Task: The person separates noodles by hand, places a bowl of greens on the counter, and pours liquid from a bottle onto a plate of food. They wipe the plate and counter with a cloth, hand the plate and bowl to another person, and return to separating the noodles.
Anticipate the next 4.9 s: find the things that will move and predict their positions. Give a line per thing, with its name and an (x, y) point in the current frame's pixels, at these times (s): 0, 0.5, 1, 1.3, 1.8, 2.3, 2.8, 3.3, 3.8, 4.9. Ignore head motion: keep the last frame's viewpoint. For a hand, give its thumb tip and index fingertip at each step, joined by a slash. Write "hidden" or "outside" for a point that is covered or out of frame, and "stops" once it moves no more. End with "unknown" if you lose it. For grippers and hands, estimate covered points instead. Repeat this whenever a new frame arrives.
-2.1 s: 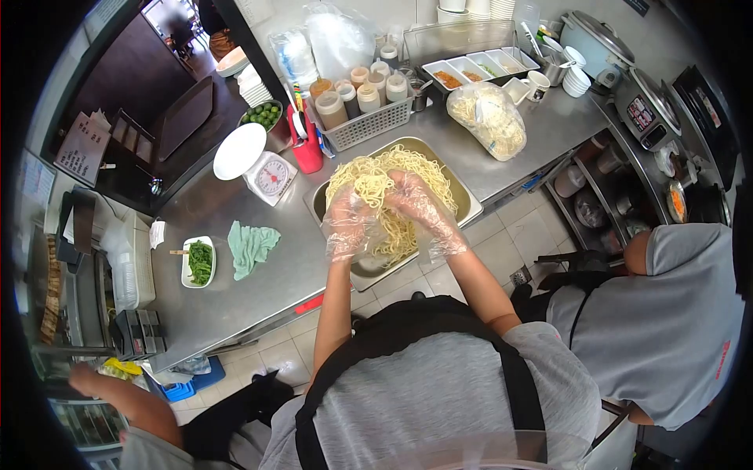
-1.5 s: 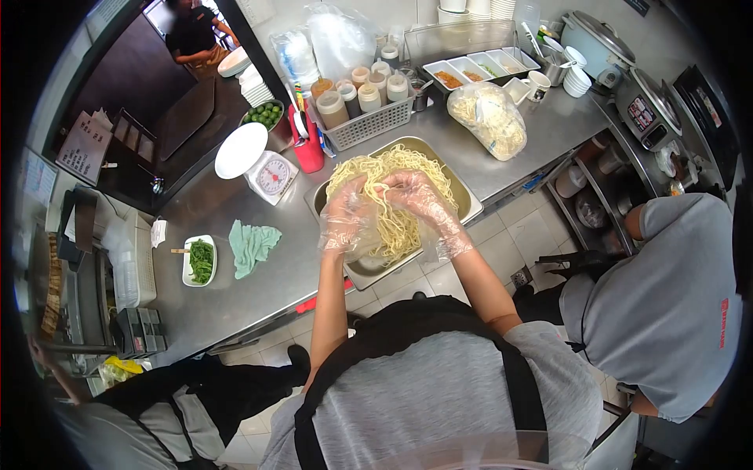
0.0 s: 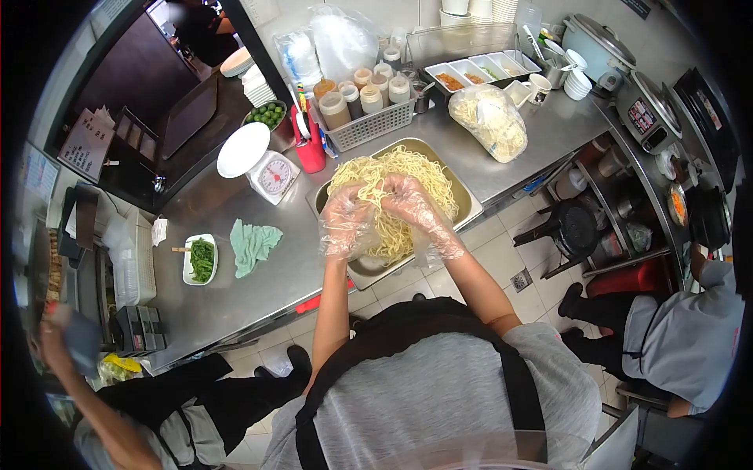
left hand: (370, 203)/(364, 185) (369, 208)/(365, 188) (370, 205)/(366, 186) (345, 197)/(341, 186) (360, 201)/(352, 180) (366, 201)/(358, 181) (369, 203)/(366, 177) (351, 194)/(345, 178) (352, 196)/(342, 178) (365, 197)/(352, 161)
right hand: (380, 202)/(378, 196) (380, 203)/(380, 196) (387, 197)/(383, 185) (404, 174)/(406, 167) (393, 184)/(383, 171) (381, 189)/(374, 166) (398, 194)/(393, 178) (415, 185)/(412, 166) (397, 192)/(401, 185) (389, 198)/(384, 171)

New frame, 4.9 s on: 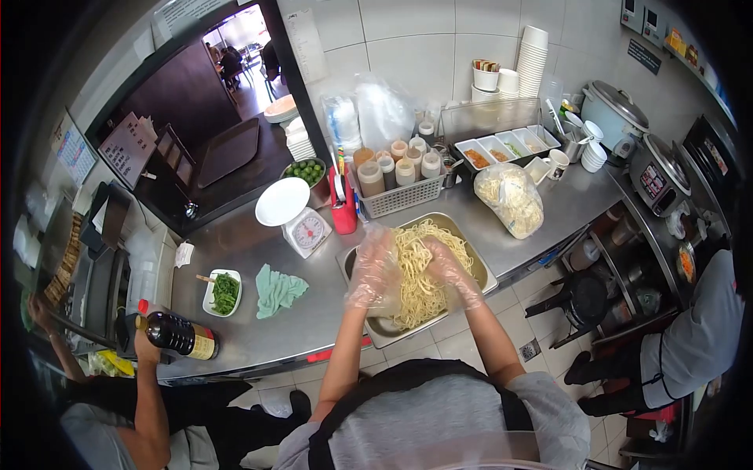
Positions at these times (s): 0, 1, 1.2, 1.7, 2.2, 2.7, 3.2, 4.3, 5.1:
yellow noodles: (418, 270) (415, 273) (410, 273) (411, 280) stops
translucent sauce squeeze bottle: (405, 172) (405, 172) (405, 172) (405, 172) (405, 172) (405, 172) (403, 170) (260, 280) (245, 282)
left hand: (393, 265)/(385, 231) (386, 264)/(389, 255) (378, 247)/(374, 232) (410, 248)/(409, 226) (416, 226)/(417, 220) (420, 238)/(420, 234) (414, 255)/(412, 247) (221, 335)/(220, 334) (202, 308)/(212, 305)
right hand: (415, 269)/(412, 244) (420, 260)/(415, 245) (415, 260)/(411, 243) (424, 262)/(424, 238) (409, 247)/(420, 244) (471, 269)/(460, 261) (394, 177)/(406, 149) (273, 297)/(265, 269) (240, 297)/(242, 271)

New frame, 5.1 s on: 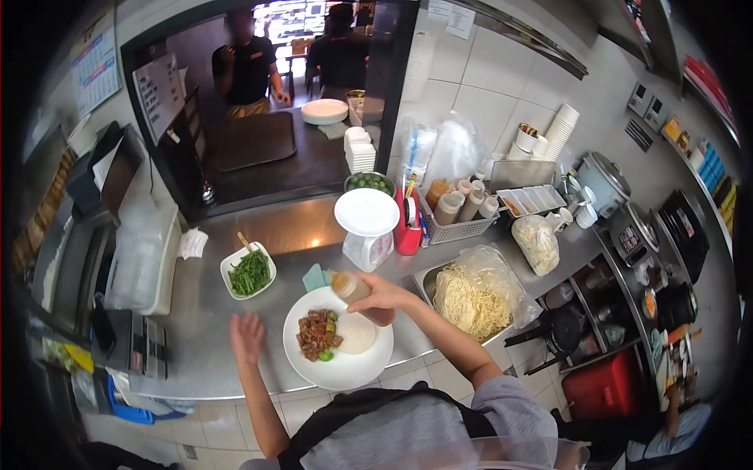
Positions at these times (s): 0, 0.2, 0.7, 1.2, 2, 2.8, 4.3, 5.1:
white plate of rice and meat: (338, 338) (338, 337) (318, 342) (285, 343) (274, 347) (274, 347) (290, 339) (307, 333)
green cloth: (316, 278) (316, 278) (316, 278) (316, 278) (324, 290) (381, 318) (322, 287) (350, 304)
translucent sauce squeeze bottle: (360, 295) (403, 252) (484, 196) (473, 199) (470, 208) stops
left hand: (234, 317)/(241, 313) (296, 364)/(290, 356) (277, 371)/(272, 358) (233, 335)/(233, 338) (222, 314)/(220, 319) (365, 311)/(366, 309) (238, 318)/(242, 317) (257, 350)/(268, 361)
right hand: (349, 311)/(340, 281) (386, 261)/(396, 226) (472, 196)/(494, 180) (464, 202)/(485, 189) (343, 302)/(338, 289) (384, 319)/(382, 294) (325, 311)/(320, 313) (354, 332)/(350, 335)

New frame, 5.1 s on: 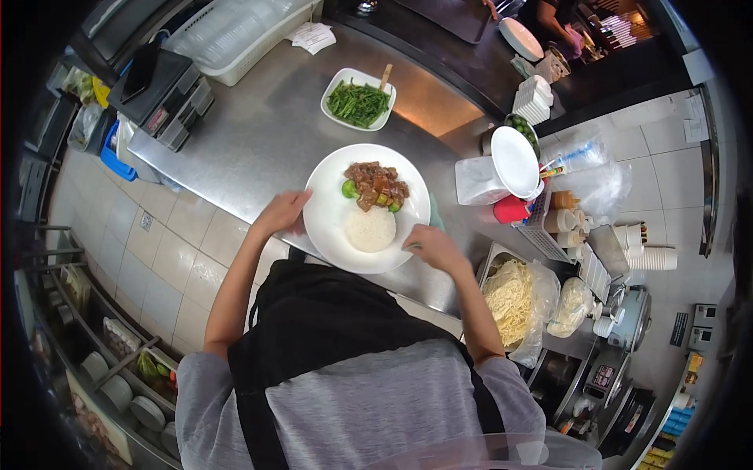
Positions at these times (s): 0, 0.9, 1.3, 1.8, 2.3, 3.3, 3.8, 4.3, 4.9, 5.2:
white plate of rice and meat: (366, 208) (400, 193) (400, 192) (401, 192) (400, 193) (399, 191) (380, 199) (411, 105) (458, 65) (467, 68)
green cloth: (432, 221) (422, 242) (430, 253) (431, 253) (429, 253) (439, 254) (430, 254) stops
left hand: (309, 191)/(308, 209) (386, 248)/(395, 252) (385, 248)/(392, 247) (386, 249)/(393, 247) (386, 249)/(394, 247) (382, 238)/(385, 231) (340, 230)/(347, 222) (382, 118)/(387, 117) (456, 73)/(459, 76) (465, 69)/(466, 75)
right hand: (414, 249)/(409, 248) (417, 243)/(418, 234) (406, 227)/(403, 217) (404, 232)/(397, 222) (402, 230)/(391, 222) (467, 238)/(459, 235) (450, 255)/(449, 246) (446, 253)/(446, 245) stops

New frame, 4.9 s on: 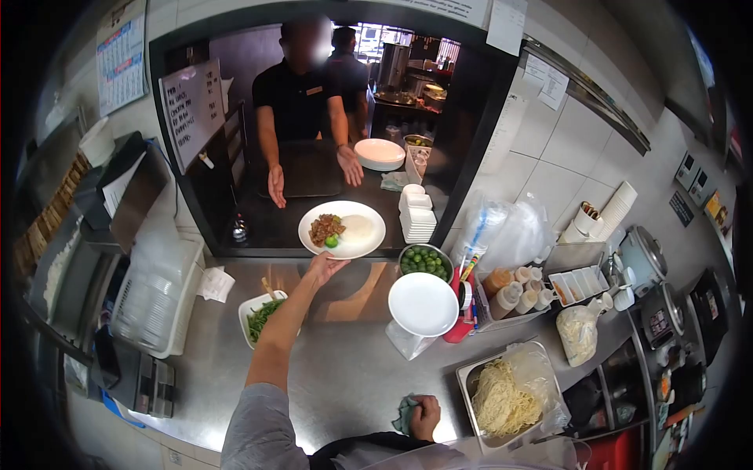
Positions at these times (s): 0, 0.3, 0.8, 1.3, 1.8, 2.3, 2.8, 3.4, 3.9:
white plate of rice and meat: (341, 229) (353, 222) (307, 149) stops
square white bowl of greens: (261, 318) (261, 318) (261, 318) (280, 285) (301, 231) (300, 182) stops
green cloth: (407, 414) (406, 414) (406, 414) (406, 413) (409, 414) (396, 408) (384, 400) stops
left hand: (334, 254)/(340, 251) (340, 241)/(347, 242) (241, 333)/(239, 333) (256, 298)/(263, 299) (280, 237)/(286, 237) (297, 260)/(283, 262) (368, 410)/(359, 396) (347, 409)/(344, 390) (366, 405)/(366, 389)
right hand: (418, 407)/(416, 400) (417, 407)/(414, 401) (416, 406)/(412, 400) (416, 406)/(414, 399) (417, 407)/(415, 401) (369, 399)/(369, 389) (556, 178)/(546, 160) (564, 107)/(561, 100) (565, 101)/(560, 98)

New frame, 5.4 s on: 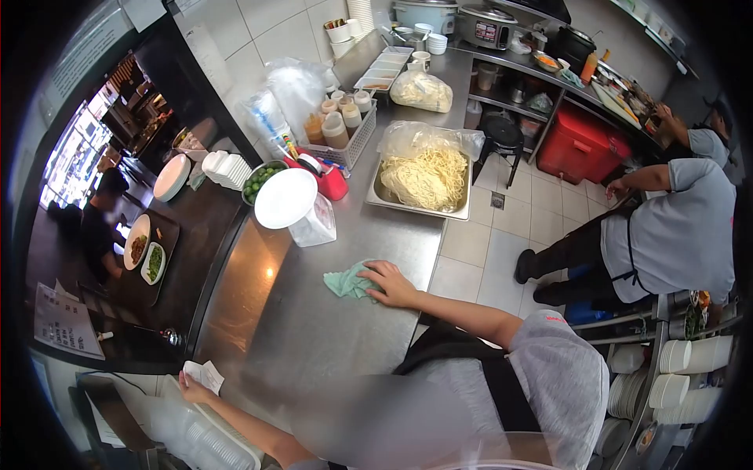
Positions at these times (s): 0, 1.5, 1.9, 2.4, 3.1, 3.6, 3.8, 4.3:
left hand: (185, 373)/(179, 371) (401, 216)/(398, 193) (404, 159)/(401, 153) (355, 166)/(359, 157) (347, 190)/(361, 175) (406, 157)/(412, 158) (446, 136)/(440, 144) (468, 135)/(460, 142)
right hand: (369, 292)/(361, 275) (413, 156)/(410, 144) (442, 195)/(432, 182) (481, 172)/(473, 169) (443, 137)/(434, 132) (453, 101)/(426, 105) (454, 87)/(422, 98) (443, 91)/(420, 101)

